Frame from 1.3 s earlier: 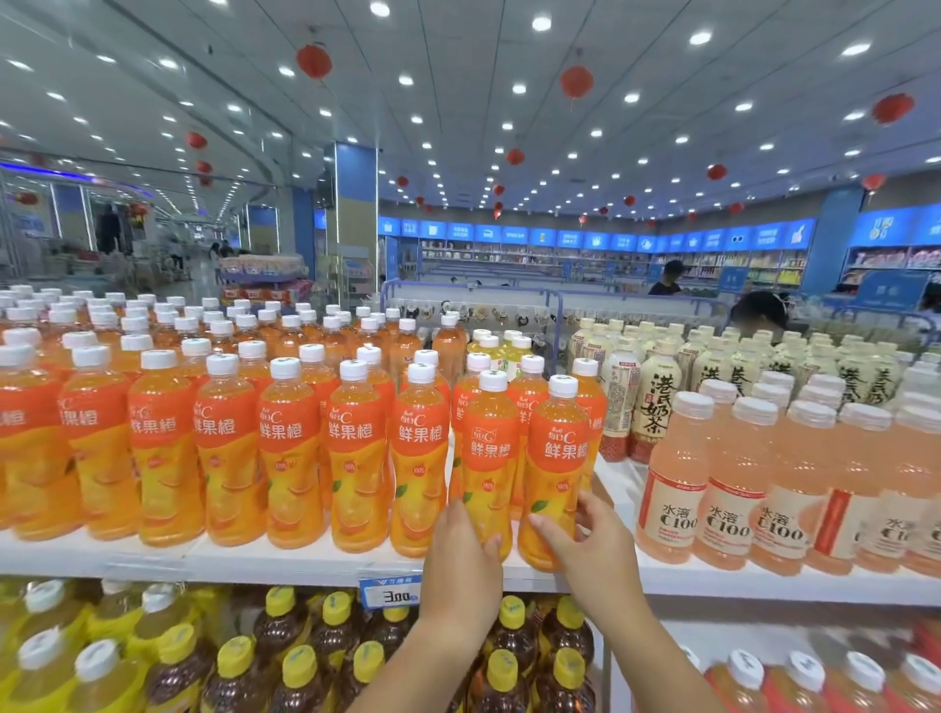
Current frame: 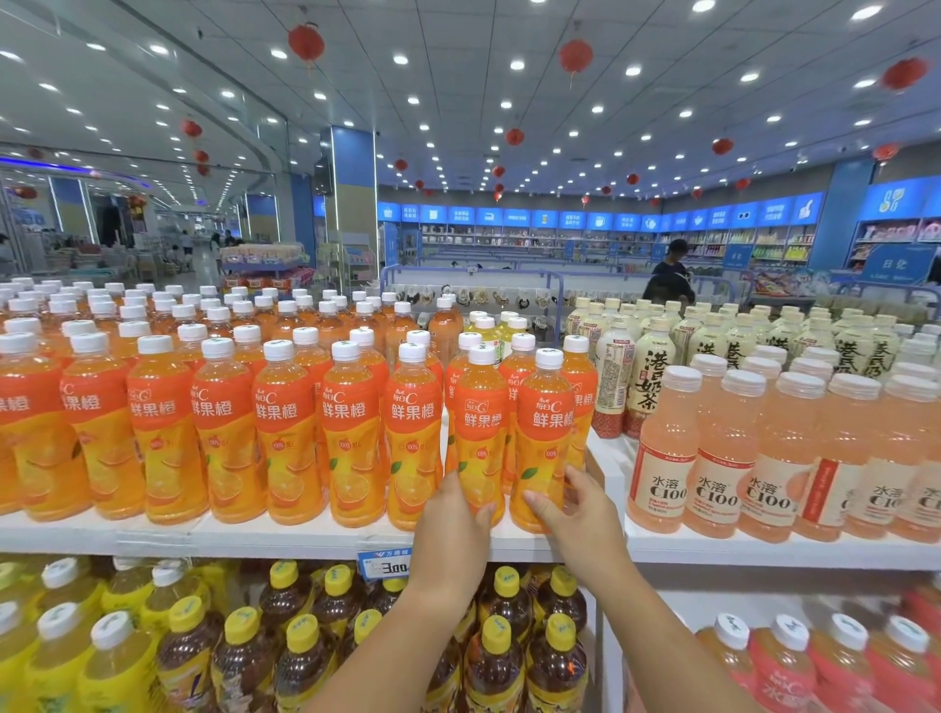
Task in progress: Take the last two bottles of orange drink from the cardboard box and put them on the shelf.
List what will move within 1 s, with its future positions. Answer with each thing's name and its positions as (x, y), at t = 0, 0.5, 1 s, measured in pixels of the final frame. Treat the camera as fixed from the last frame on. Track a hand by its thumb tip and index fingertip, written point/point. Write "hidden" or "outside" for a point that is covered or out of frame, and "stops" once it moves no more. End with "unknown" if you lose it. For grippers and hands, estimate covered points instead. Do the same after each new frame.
left hand: (494, 496)/(472, 476) (492, 495)/(472, 473) (483, 515)/(458, 487)

